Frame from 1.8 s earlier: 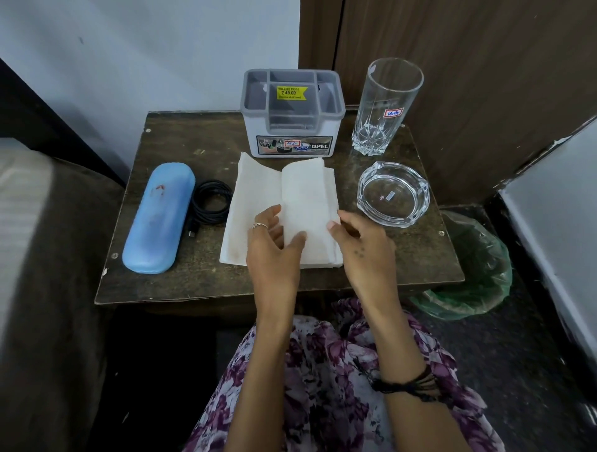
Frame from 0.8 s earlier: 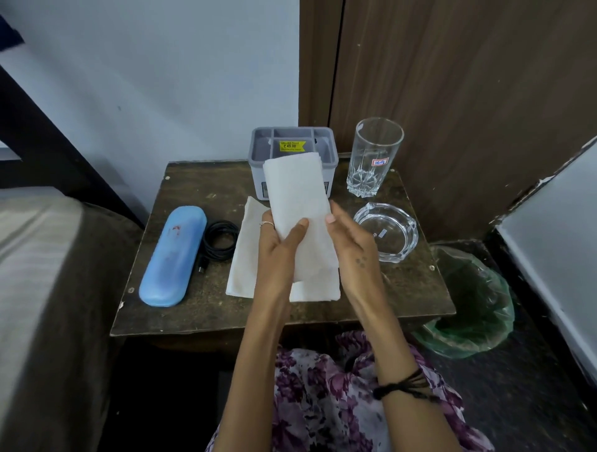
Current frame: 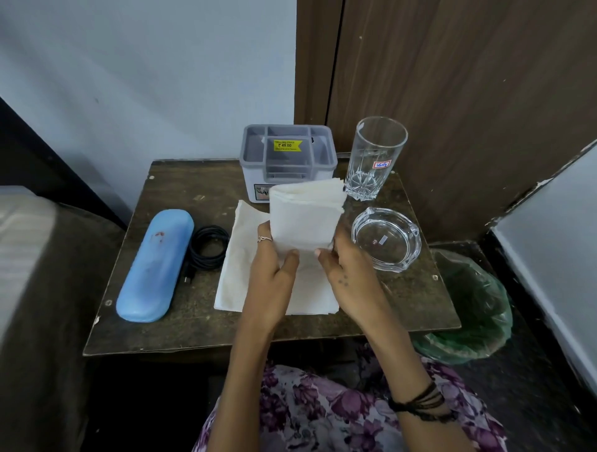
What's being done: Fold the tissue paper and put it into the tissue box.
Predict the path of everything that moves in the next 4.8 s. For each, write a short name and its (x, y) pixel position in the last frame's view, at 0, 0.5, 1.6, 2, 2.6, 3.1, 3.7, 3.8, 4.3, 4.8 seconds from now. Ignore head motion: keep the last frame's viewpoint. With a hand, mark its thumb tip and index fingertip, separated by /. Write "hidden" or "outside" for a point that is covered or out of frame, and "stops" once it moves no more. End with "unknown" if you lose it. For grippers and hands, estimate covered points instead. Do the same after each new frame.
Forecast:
white tissue paper: (306, 219) (300, 217) (306, 229) (311, 208) (290, 63) (291, 73) (294, 83) (295, 83) (295, 84) (289, 98)
left hand: (295, 248)/(293, 222) (297, 242)/(294, 229) (281, 271)/(297, 263) (281, 249)/(298, 238) (281, 115)/(289, 100) (277, 123)/(283, 109) (275, 132)/(275, 122) (276, 133)/(274, 123) (269, 131)/(270, 111) (271, 129)/(267, 119)
right hand: (317, 246)/(310, 222) (316, 243)/(311, 226) (324, 261)/(316, 243) (321, 238)/(318, 221) (307, 113)/(311, 109) (306, 119)/(307, 109) (298, 128)/(306, 119) (299, 128)/(308, 120) stops

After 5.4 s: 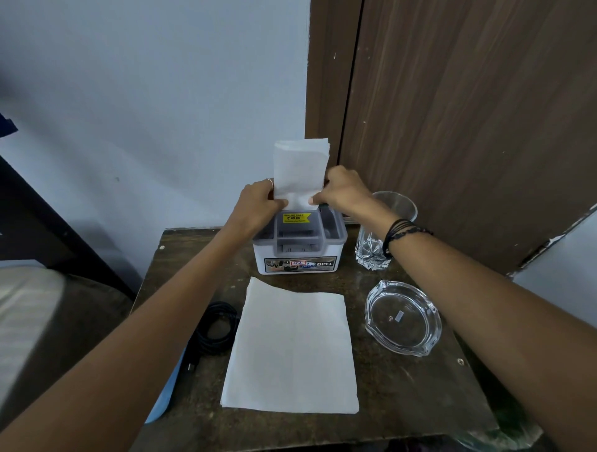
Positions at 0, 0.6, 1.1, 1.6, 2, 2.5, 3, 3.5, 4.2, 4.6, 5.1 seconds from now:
white tissue paper: (300, 174) (299, 180) (298, 186) (296, 184) (296, 186) (299, 189) stops
white tissue paper: (292, 349) (292, 349) (292, 349) (292, 349) (292, 349) (292, 349) (292, 349) (292, 337) (321, 324) (318, 333) (318, 320)
left hand: (283, 198)/(281, 194) (285, 200)/(280, 195) (287, 196)/(275, 189) (285, 194)/(276, 181) (285, 197)/(277, 183) (289, 204)/(280, 195) (298, 269)/(303, 271) (248, 367)/(218, 349) (339, 363)/(329, 350) (302, 362)/(301, 342) (304, 346)/(300, 320)
right hand: (309, 198)/(315, 189) (306, 183)/(312, 175) (300, 196)/(310, 181) (310, 205)/(313, 175) (311, 208)/(318, 171) (307, 204)/(313, 176) (310, 266)/(305, 262) (327, 368)/(355, 343) (339, 371)/(326, 361) (344, 346)/(333, 357) (327, 349)/(328, 332)

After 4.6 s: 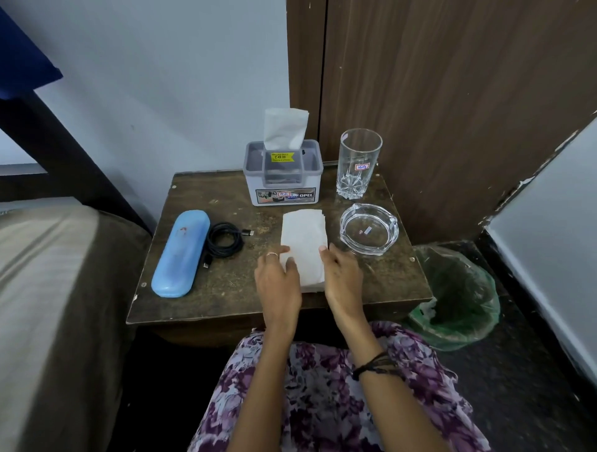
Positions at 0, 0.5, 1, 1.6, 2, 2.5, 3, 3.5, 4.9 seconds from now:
white tissue paper: (304, 247) (303, 237) (307, 225) (287, 109) (287, 113) (283, 127) (288, 132) (287, 131) (292, 143)
left hand: (288, 256)/(288, 245) (290, 246)/(287, 230) (291, 249)/(290, 237) (266, 156)/(280, 135) (265, 157)/(280, 142) (270, 160)/(256, 136) (271, 158)/(271, 149) (273, 156)/(266, 149) (265, 174)/(266, 158)
right hand: (319, 243)/(313, 257) (307, 246)/(310, 241) (316, 250)/(314, 240) (292, 149)/(297, 145) (294, 150)/(296, 146) (289, 161)/(291, 151) (288, 150)/(290, 130) (294, 158)/(298, 131) (294, 174)/(298, 155)

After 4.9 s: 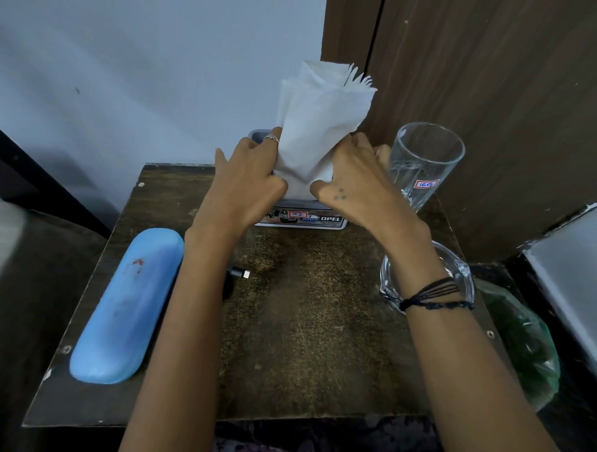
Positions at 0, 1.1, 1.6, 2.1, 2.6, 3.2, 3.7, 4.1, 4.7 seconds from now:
white tissue paper: (317, 135) (311, 141) (314, 140) (313, 147) (310, 154) (308, 157) (307, 157) (307, 153) (309, 152)
left hand: (273, 180)/(276, 155) (286, 162)/(289, 153) (284, 161)/(284, 154) (290, 160)/(278, 147) (290, 157)/(281, 143) (280, 162)/(276, 160) (290, 165)/(279, 157) (282, 170)/(274, 173) (277, 182)/(273, 166)
right hand: (318, 185)/(326, 156) (322, 185)/(331, 112) (307, 173)/(341, 104) (315, 160)/(339, 114) (312, 166)/(326, 128) (318, 159)/(332, 132) (315, 152)/(332, 114) (320, 164)/(332, 115) (319, 177)/(332, 123)

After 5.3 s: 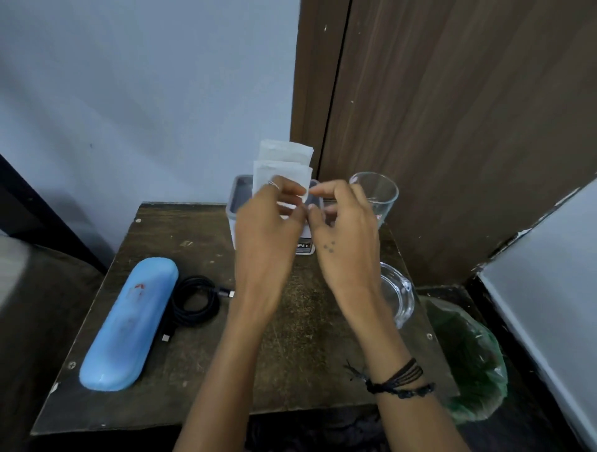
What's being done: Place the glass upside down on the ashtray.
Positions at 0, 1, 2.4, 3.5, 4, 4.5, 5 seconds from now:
clear drinking glass: (375, 198) (376, 204) (401, 269) (382, 234) (365, 205) stops
clear glass ashtray: (394, 294) (394, 294) (394, 294) (373, 266) (357, 236) stops
left hand: (302, 199)/(308, 189) (386, 217)/(355, 184) (406, 295)/(377, 239) (371, 283)/(356, 238) (359, 249)/(338, 213) (357, 246)/(340, 212) (356, 246)/(345, 211)
right hand: (310, 202)/(310, 185) (368, 224)/(383, 185) (386, 294)/(413, 249) (376, 291)/(398, 249) (365, 255)/(384, 224) (364, 252)/(383, 221) (367, 246)/(383, 218)

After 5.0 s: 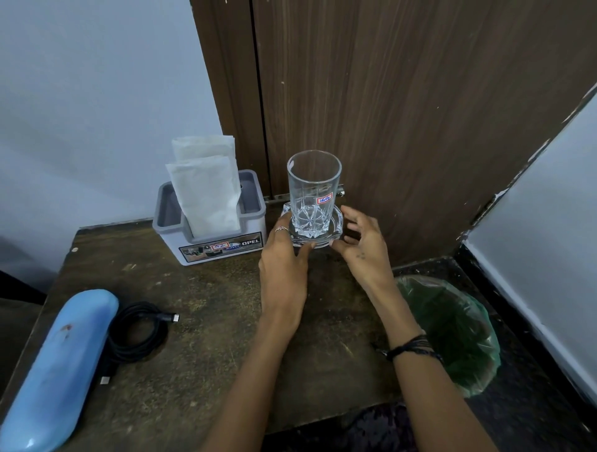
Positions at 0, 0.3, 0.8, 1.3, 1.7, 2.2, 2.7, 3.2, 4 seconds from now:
grey plastic tissue box: (213, 226) (213, 226) (218, 225) (232, 230) stops
coiled black cable: (137, 332) (137, 332) (137, 332) (137, 332) (142, 325) (152, 294) (148, 247) (129, 258) (129, 258)
blue glasses case: (60, 371) (60, 371) (60, 371) (60, 371) (60, 371) (60, 371) (60, 371) (76, 356) (86, 273)
left hand: (311, 241)/(294, 205) (256, 231)/(259, 219) (179, 242)/(166, 216) (181, 246)/(175, 221) (140, 353)/(135, 330) (122, 330)/(132, 336) (119, 263)/(139, 274) (73, 387)/(53, 340) (68, 322)/(52, 274)
right hand: (326, 238)/(340, 205) (305, 230)/(301, 223) (240, 227)/(255, 202) (253, 235)/(272, 209) (143, 335)/(138, 320) (153, 326)/(157, 312) (155, 265)/(151, 252) (75, 369)/(65, 326) (58, 320)/(79, 269)

